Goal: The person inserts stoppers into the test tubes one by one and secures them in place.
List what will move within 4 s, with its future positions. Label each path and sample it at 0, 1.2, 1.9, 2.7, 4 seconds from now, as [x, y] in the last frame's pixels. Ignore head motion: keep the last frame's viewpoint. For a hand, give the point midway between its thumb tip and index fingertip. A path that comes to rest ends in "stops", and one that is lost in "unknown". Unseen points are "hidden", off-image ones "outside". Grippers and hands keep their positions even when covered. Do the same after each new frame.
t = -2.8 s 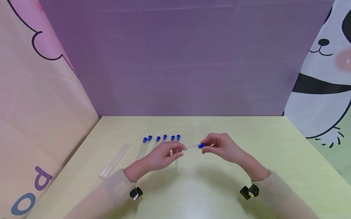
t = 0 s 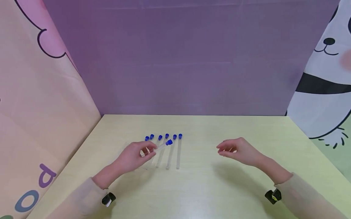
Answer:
clear test tube: [152, 151] [133, 154] [129, 156] [131, 157] [131, 157]
blue stopper: [169, 142] [147, 136] [141, 138] stops
left hand: [152, 151] [134, 147] [132, 147] [133, 148] [124, 152]
right hand: [213, 152] [221, 155] [223, 154] [224, 153] [226, 143]

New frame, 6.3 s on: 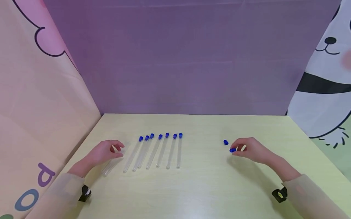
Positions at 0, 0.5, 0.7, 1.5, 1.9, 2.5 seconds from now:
clear test tube: [117, 159] [117, 158] [117, 159] [118, 157] [121, 154] [146, 149]
blue stopper: [233, 150] [238, 154] [238, 155] [239, 154] [237, 153] [230, 149]
left hand: [121, 151] [122, 152] [123, 152] [123, 150] [127, 145] [148, 145]

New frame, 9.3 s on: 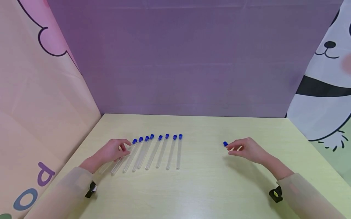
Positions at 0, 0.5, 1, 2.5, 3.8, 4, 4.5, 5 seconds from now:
clear test tube: [113, 161] [113, 161] [113, 161] [113, 161] [113, 156] [113, 155] [115, 150] [125, 144]
blue stopper: [225, 144] [225, 144] [225, 144] [223, 145] [233, 154] [235, 154] [237, 152] [234, 149]
left hand: [128, 149] [127, 149] [123, 149] [116, 150] [117, 150] [117, 150] [117, 147] [129, 140]
right hand: [222, 151] [223, 147] [222, 143] [216, 146] [225, 155] [227, 155] [229, 154] [227, 150]

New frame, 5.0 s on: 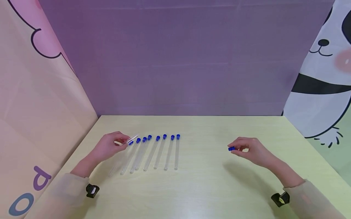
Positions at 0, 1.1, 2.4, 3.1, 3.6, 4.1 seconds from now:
clear test tube: [121, 147] [161, 149] [174, 150] [180, 152] stops
blue stopper: [231, 148] [209, 142] [196, 147] [201, 148] [202, 148] [199, 148]
left hand: [126, 142] [164, 148] [175, 151] [180, 153] [182, 153] [178, 154]
right hand: [224, 150] [203, 144] [191, 148] stops

